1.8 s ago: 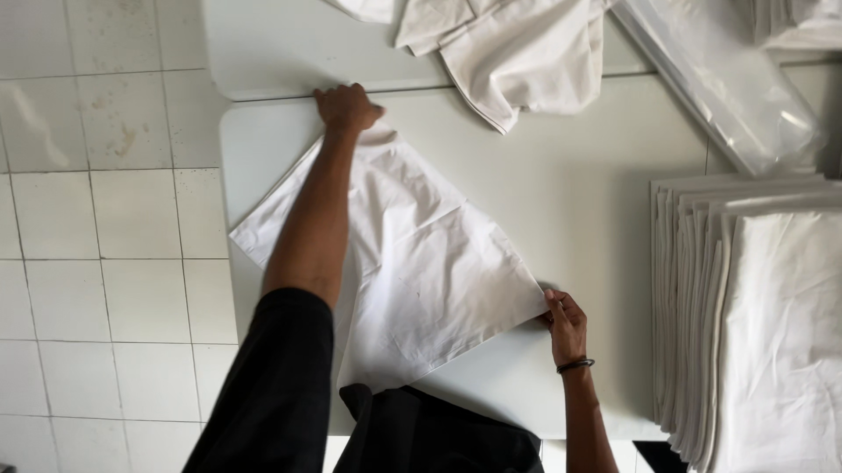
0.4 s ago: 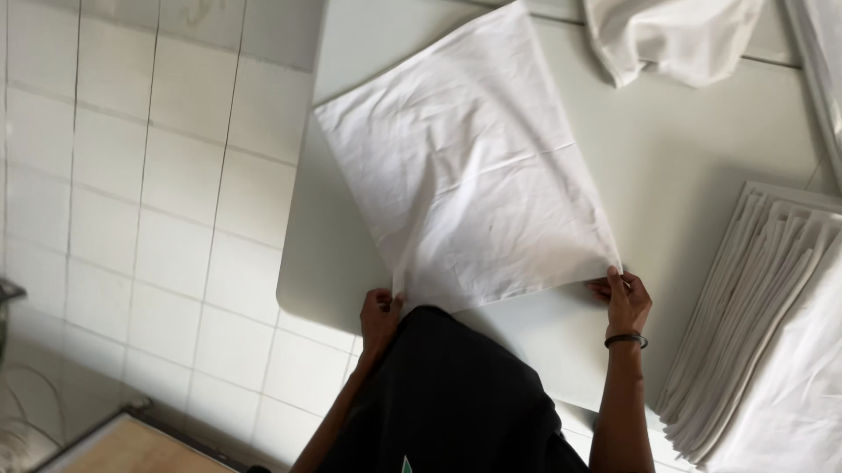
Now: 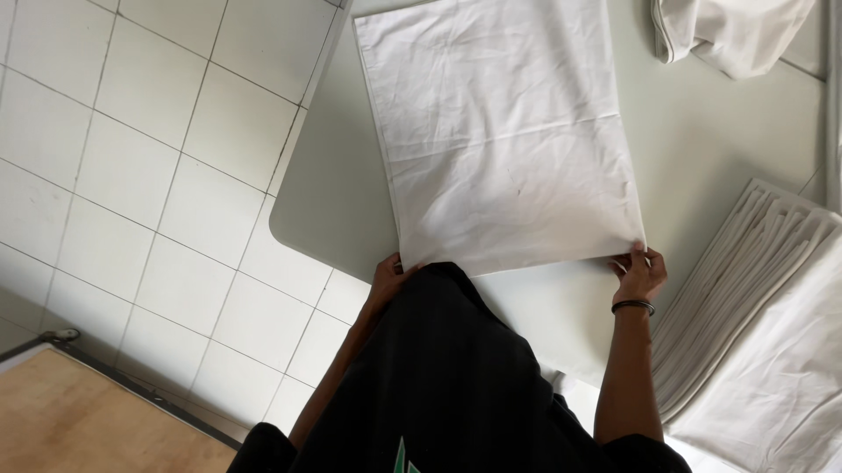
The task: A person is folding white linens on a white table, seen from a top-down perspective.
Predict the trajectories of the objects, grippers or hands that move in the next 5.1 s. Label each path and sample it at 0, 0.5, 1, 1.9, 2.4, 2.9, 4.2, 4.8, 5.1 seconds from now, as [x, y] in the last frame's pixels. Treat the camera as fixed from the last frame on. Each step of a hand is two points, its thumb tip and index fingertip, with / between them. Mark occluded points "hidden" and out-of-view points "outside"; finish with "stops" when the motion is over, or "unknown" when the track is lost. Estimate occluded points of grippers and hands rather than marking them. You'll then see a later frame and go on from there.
white square pillowcase: [503, 134] [512, 165] [497, 184] [503, 133] [489, 121] [493, 122] [490, 145] [494, 114] [498, 103]
left hand: [428, 262]/[419, 259] [412, 160]/[403, 169] [422, 54]/[413, 60] outside [384, 144]/[366, 148] [359, 209]/[352, 222] [343, 199]/[343, 165] [393, 66]/[389, 77] [398, 30]/[391, 42]
right hand: [638, 240]/[635, 246] [624, 292]/[621, 300] [622, 221]/[618, 224] [671, 45]/[676, 69] [587, 188]/[596, 201] [560, 257]/[564, 263] [585, 286]/[591, 269] [614, 147]/[613, 156] [630, 117]/[630, 124]

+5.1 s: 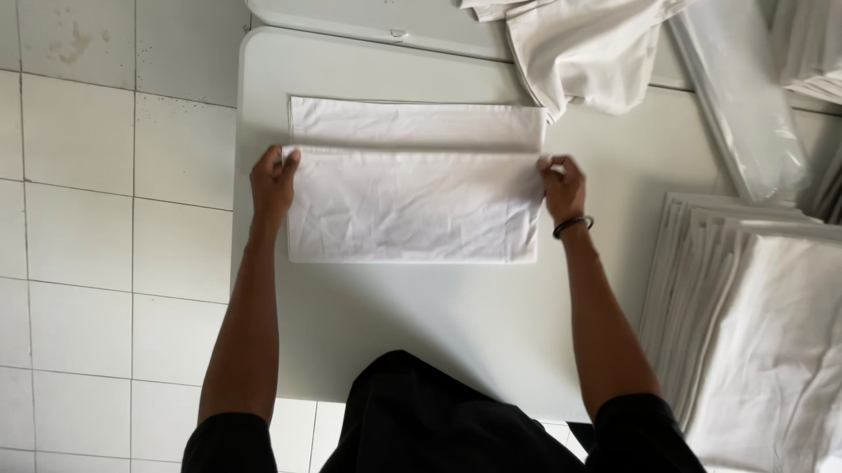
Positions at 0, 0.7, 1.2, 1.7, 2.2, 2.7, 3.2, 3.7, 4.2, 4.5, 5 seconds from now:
white square pillowcase: [414, 187] [415, 160] [405, 177] [440, 239] [446, 254] [447, 257] [452, 258] [445, 265] stops
left hand: [295, 153]/[293, 162] [297, 85]/[287, 89] [313, 240]/[291, 231] [330, 293]/[316, 285] [335, 299]/[323, 295] [340, 234]/[325, 232] [344, 191]/[337, 188] [376, 237]/[346, 207] [373, 319]/[363, 288] [432, 320]/[432, 288] [409, 239]/[394, 207]
right hand: [540, 161]/[542, 166] [547, 104]/[546, 115] [524, 233]/[527, 231] [544, 301]/[551, 293] [547, 312]/[551, 311] [559, 252]/[558, 259] [568, 215]/[570, 219] [542, 255]/[556, 239] [531, 328]/[548, 301] [466, 321]/[476, 291] [420, 289]/[417, 259]

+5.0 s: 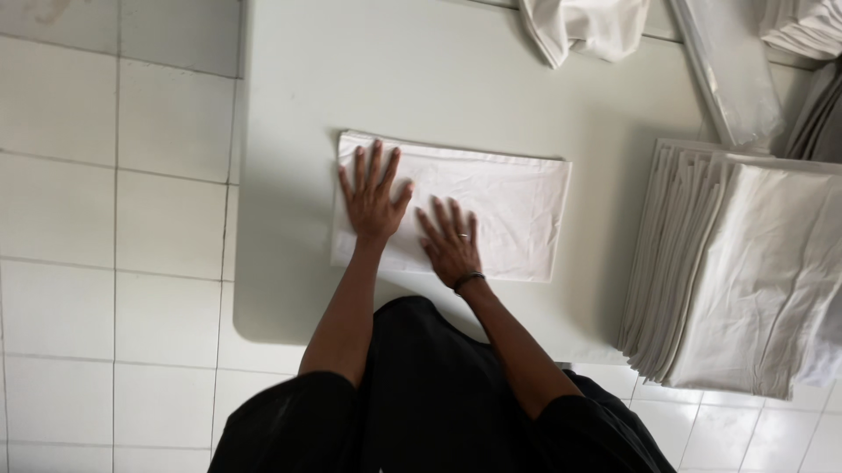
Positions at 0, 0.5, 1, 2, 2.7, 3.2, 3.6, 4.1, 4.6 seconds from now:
white square pillowcase: [450, 208] [450, 208] [450, 208] [450, 208] [444, 227] [448, 237] [446, 253] [626, 322] outside
left hand: [411, 183]/[397, 149] [406, 183]/[392, 150] [407, 181]/[391, 148] [349, 246]/[324, 227] [333, 259]/[322, 249] [350, 227]/[329, 224] [339, 231]/[335, 231] [603, 175]/[597, 160] outside
right hand: [420, 237]/[417, 207] [492, 186]/[508, 159] [476, 216]/[488, 191] [527, 258]/[564, 243] [538, 280]/[534, 278] [539, 257]/[535, 272] [542, 279]/[536, 276] [713, 394]/[708, 382] outside

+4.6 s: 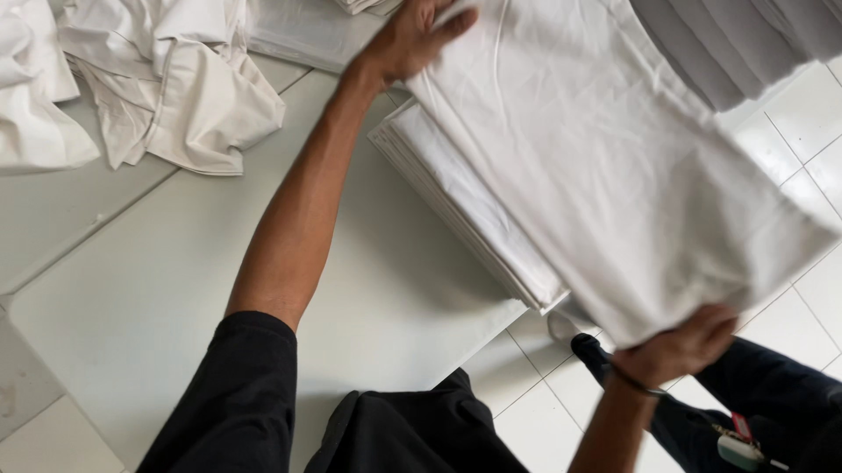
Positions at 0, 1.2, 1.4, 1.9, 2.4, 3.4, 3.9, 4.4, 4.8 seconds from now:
white square pillowcase: [618, 164] [528, 169] [519, 173] stops
crumpled off-white pillowcase: [33, 99] [33, 99] [33, 99] [33, 99] [33, 99] outside outside [63, 267] [119, 305]
left hand: [474, 30]/[474, 12] [458, 88]/[447, 40] [477, 203]/[476, 170] [481, 349]/[496, 334] [201, 245]/[198, 245] [47, 245]/[53, 236] [50, 291]/[51, 283] unknown
right hand: [674, 300]/[703, 309] [633, 231]/[651, 238] [593, 261]/[620, 265] [507, 330]/[507, 322] [353, 262]/[356, 258] [343, 260]/[345, 262] [340, 260]/[345, 256] [336, 262]/[341, 259] [312, 296]/[316, 296]

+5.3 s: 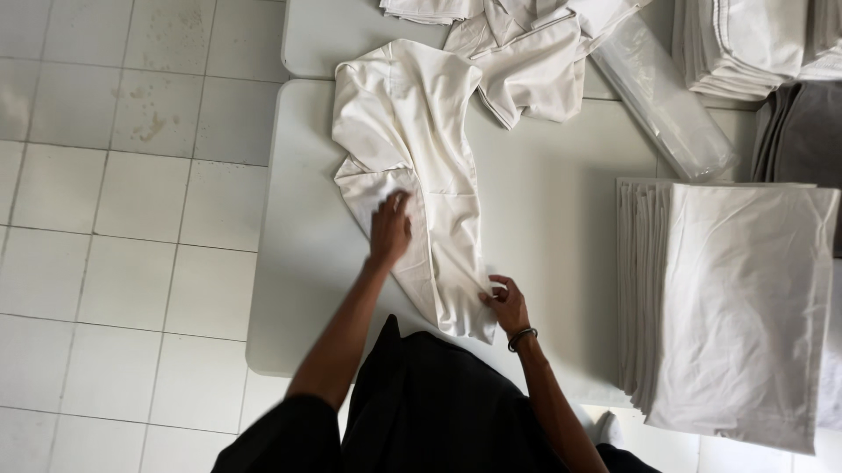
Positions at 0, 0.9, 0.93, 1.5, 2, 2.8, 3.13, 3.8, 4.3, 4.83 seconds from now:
crumpled off-white pillowcase: [414, 184] [409, 175] [408, 177] [405, 182] [386, 183] [390, 187] [414, 192] [430, 211] [436, 189] [428, 207]
left hand: [411, 221]/[414, 196] [431, 303]/[436, 299] [431, 304]/[437, 298] [460, 298]/[454, 281] [456, 320]/[457, 318] [448, 320]/[441, 291] [418, 250]/[424, 242] [346, 217]/[346, 219] [432, 234]/[440, 227] [323, 178]/[320, 164]
right hand: [477, 294]/[488, 277] [417, 305]/[417, 286] [417, 304]/[418, 289] [488, 318]/[477, 322] [477, 312]/[471, 307] [470, 301]/[471, 297] [466, 302]/[461, 298] [478, 307]/[483, 327] [463, 300]/[475, 318] [576, 294]/[570, 300]

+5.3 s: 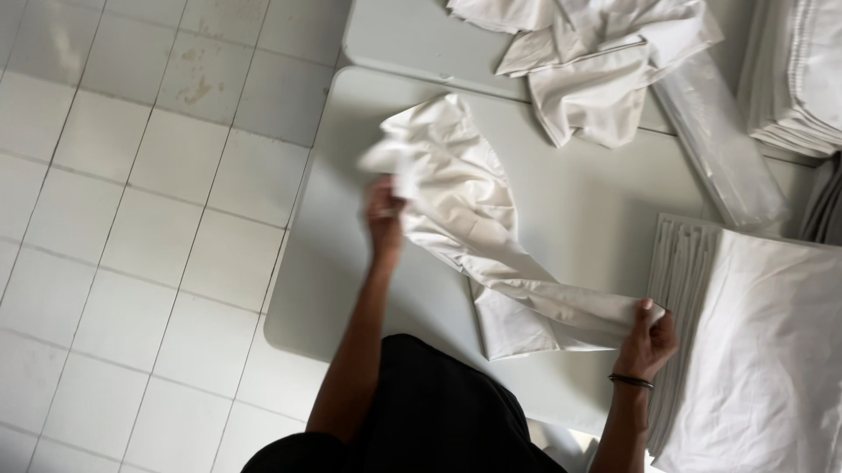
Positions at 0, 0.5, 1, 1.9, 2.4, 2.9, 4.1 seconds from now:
crumpled off-white pillowcase: [471, 230] [469, 231] [473, 232] [447, 233] [500, 204] [503, 209] [533, 209]
left hand: [410, 205]/[396, 187] [431, 259]/[426, 252] [467, 184]/[463, 164] [290, 246]/[291, 250] [331, 235]/[324, 236] [463, 284]/[459, 280] [494, 262]/[494, 264]
right hand: [647, 299]/[638, 319] [579, 320]/[582, 343] [570, 319]/[571, 344] [635, 256]/[630, 283] [682, 171]/[717, 178] [421, 317]/[427, 299] [460, 265]/[468, 271]

